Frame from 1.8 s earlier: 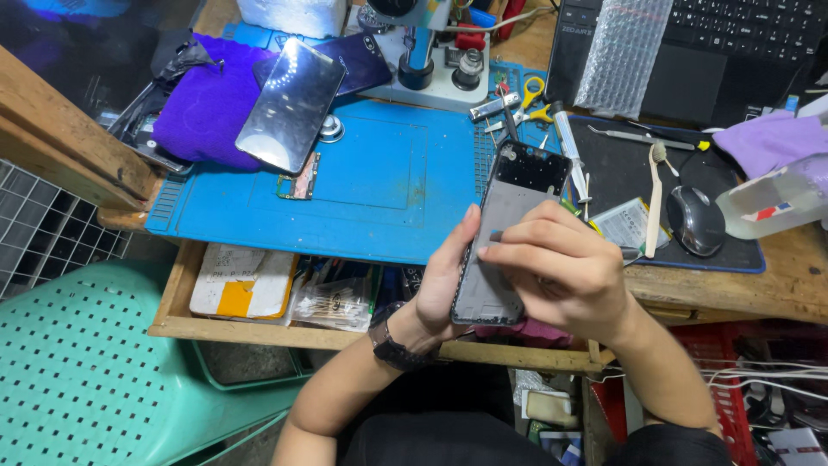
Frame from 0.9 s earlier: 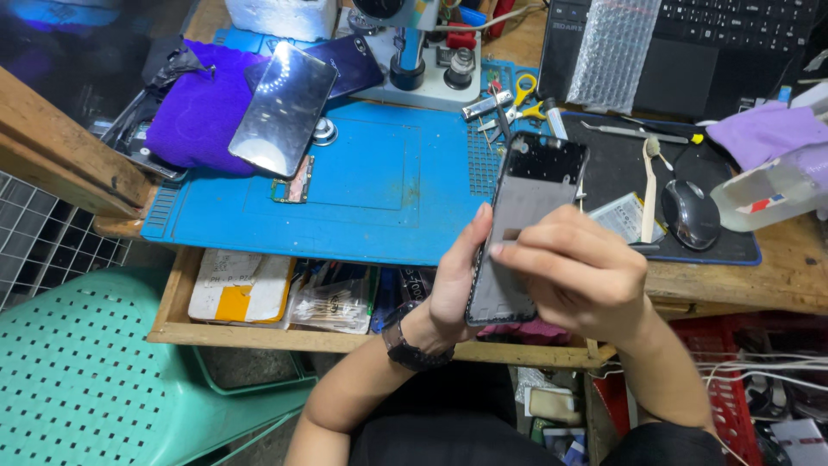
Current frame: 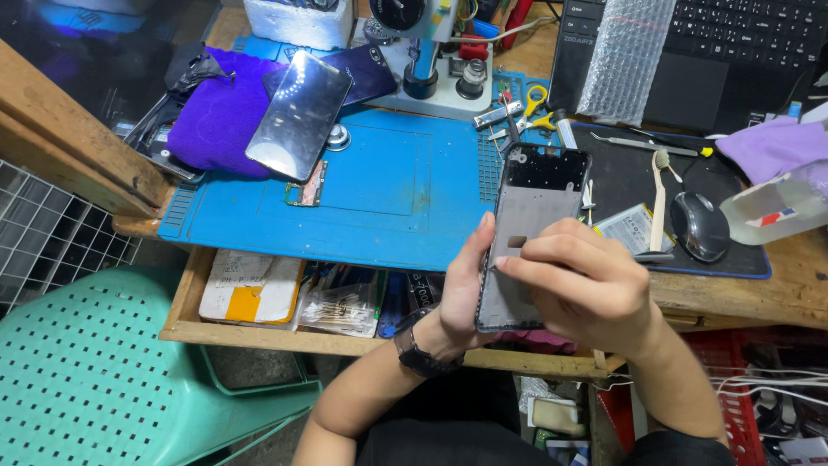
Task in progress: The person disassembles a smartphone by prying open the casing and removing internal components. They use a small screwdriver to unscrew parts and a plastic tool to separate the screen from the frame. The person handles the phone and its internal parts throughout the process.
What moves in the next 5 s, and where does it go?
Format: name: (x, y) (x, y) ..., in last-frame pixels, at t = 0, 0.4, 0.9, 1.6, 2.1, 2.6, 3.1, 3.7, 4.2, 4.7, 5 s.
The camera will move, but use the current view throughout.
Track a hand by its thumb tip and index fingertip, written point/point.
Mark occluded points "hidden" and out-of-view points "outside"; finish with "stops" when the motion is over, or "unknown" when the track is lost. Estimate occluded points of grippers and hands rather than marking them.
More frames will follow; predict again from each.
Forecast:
smartphone frame: (532, 237) (531, 226) (532, 220) (519, 225) (517, 227) (524, 227) (524, 221) (516, 225) (508, 228) stops
thin metal pry tool: (587, 260) (585, 266) (585, 263) (570, 269) (560, 273) (568, 274) (563, 271) (558, 273) (551, 277) stops
left hand: (482, 215)/(550, 224) (482, 202)/(561, 208) (486, 197)/(568, 203) (473, 198)/(557, 210) (471, 203)/(549, 206) (481, 204)/(559, 212) (482, 199)/(553, 206) (477, 199)/(546, 209) (469, 201)/(538, 204) (472, 197)/(544, 203) (469, 199)/(538, 203)
right hand: (531, 270)/(510, 257) (529, 274)/(506, 255) (534, 265)/(509, 252) (516, 271)/(496, 256) (509, 274)/(491, 264) (523, 278)/(500, 258) (521, 270)/(498, 256) (514, 268)/(495, 254) (497, 287)/(476, 277) (508, 275)/(491, 260) (500, 280)/(482, 272)

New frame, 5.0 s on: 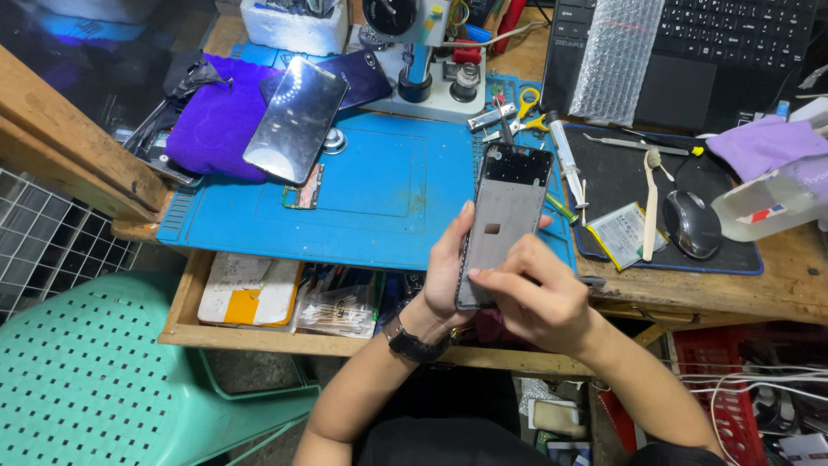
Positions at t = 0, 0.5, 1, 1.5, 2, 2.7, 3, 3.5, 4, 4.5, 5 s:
right hand: (496, 280)/(478, 271) (491, 287)/(472, 277) (493, 286)/(473, 273) (500, 264)/(484, 253) (498, 271)/(482, 256) (485, 288)/(465, 277) (492, 280)/(476, 266) (492, 291)/(466, 278) (486, 287)/(466, 272) (485, 289)/(463, 280) (493, 282)/(475, 269)

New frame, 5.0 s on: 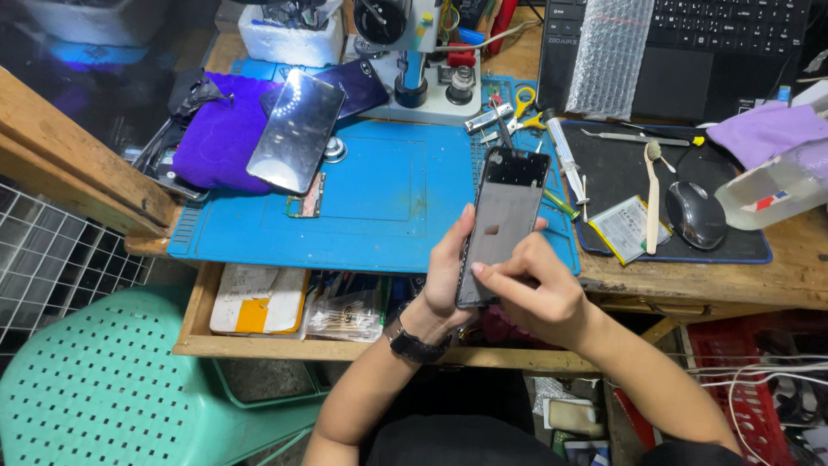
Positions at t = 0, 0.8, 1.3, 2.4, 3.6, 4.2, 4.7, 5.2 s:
smartphone frame: (502, 227) (497, 228) (525, 237) (525, 242) (515, 227) (511, 227) (464, 218) (456, 227)
thin metal pry tool: hidden (561, 254) (578, 265) (567, 265) (549, 303) (549, 301) (570, 283) (561, 278)
left hand: (468, 204)/(531, 209) (447, 202)/(531, 203) (476, 213)/(551, 219) (477, 219)/(547, 224) (470, 204)/(541, 194) (486, 219)/(528, 208) (475, 223)/(468, 197) (487, 237)/(450, 215)
right hand: (498, 281)/(479, 269) (540, 250)/(535, 231) (514, 266)/(505, 254) (504, 261)/(506, 245) (489, 310)/(483, 299) (499, 302)/(485, 295) (524, 277)/(530, 264) (511, 274)/(533, 241)

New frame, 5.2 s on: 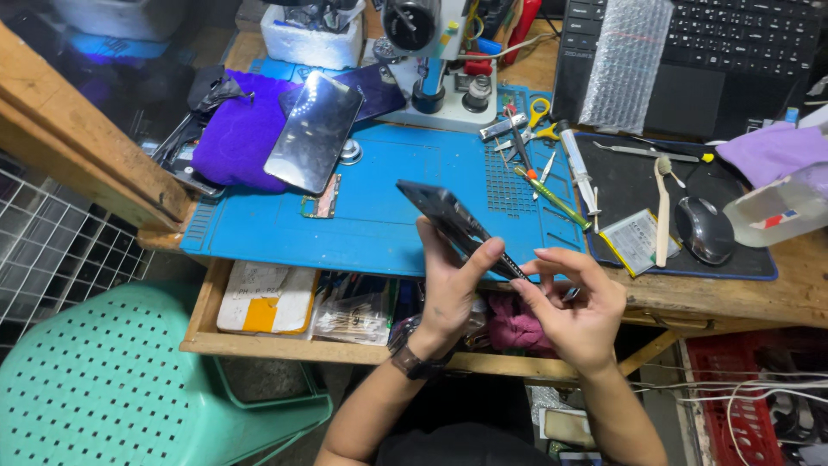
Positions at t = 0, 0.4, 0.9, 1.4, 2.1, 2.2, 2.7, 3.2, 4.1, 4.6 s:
smartphone frame: (466, 233) (485, 270) (498, 266) stops
thin metal pry tool: (569, 287) (587, 231) (572, 235) (571, 240) (571, 251) (580, 260) (581, 259) (584, 249) (577, 245) (574, 247)
left hand: (497, 244)/(461, 221) (466, 293)/(458, 254) (485, 311)/(472, 280) (486, 316)/(493, 272) (476, 318)/(491, 273) (479, 319)/(495, 273) stops
right hand: (519, 282)/(543, 250) (546, 244)/(553, 205) (551, 196)/(551, 164) (535, 220)/(537, 208) (527, 237)/(528, 225) (528, 243)/(529, 232) (530, 245)/(531, 236) (536, 236)/(537, 226) stops

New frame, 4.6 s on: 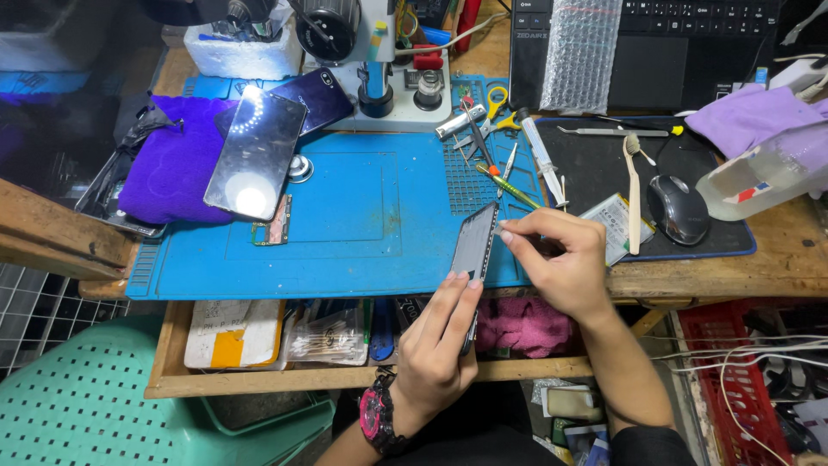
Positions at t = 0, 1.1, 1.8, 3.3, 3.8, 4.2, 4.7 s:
smartphone frame: (471, 271) (474, 272) (472, 270) (443, 269) (447, 275) stops
thin metal pry tool: (549, 241) (547, 288) (546, 293) (545, 281) (560, 263) (545, 251) (540, 246)
left hand: (458, 329)/(473, 281) (456, 327)/(465, 279) (459, 325)/(466, 277) (456, 322)/(415, 252) (481, 345)/(408, 272) (480, 342)/(407, 283) (480, 341)/(406, 285)
right hand: (509, 232)/(509, 226) (497, 284)/(495, 271) (499, 300)/(494, 285) (507, 271)/(505, 257) (509, 250)/(507, 240) (497, 242)/(494, 230) (495, 235)/(490, 223)

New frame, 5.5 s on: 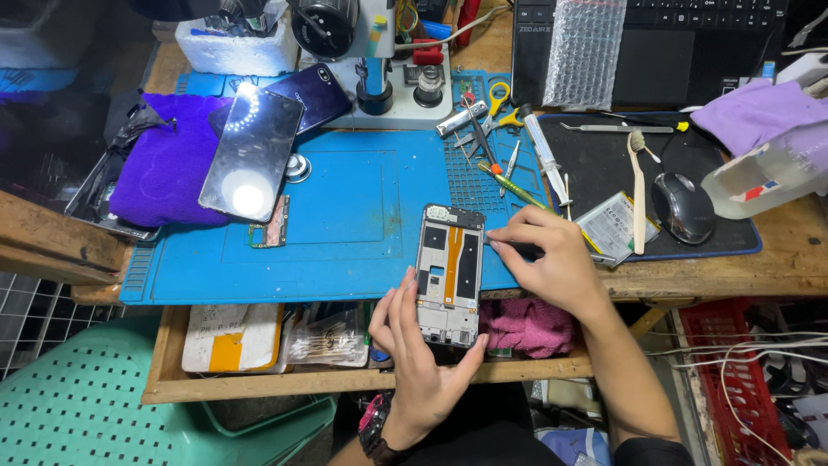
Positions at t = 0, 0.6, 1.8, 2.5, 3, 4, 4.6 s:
smartphone frame: (448, 276) (425, 270) (427, 244) stops
thin metal pry tool: (537, 251) (629, 120) (580, 162) stops
small green-gold screwdriver: (517, 192) (517, 192) (508, 248) (500, 243) (506, 248) stops
left hand: (482, 340)/(410, 282) (418, 336)/(374, 272) (502, 265)/(509, 246) (497, 264)/(496, 247) (497, 275)/(502, 256) (497, 272)/(503, 258) (500, 268)/(490, 255)
right hand: (495, 245)/(492, 234) (606, 114)/(607, 98) (514, 260)/(519, 249) (498, 245)/(511, 222) (503, 253)/(523, 232) (498, 252)/(522, 237) (504, 251)/(525, 233)

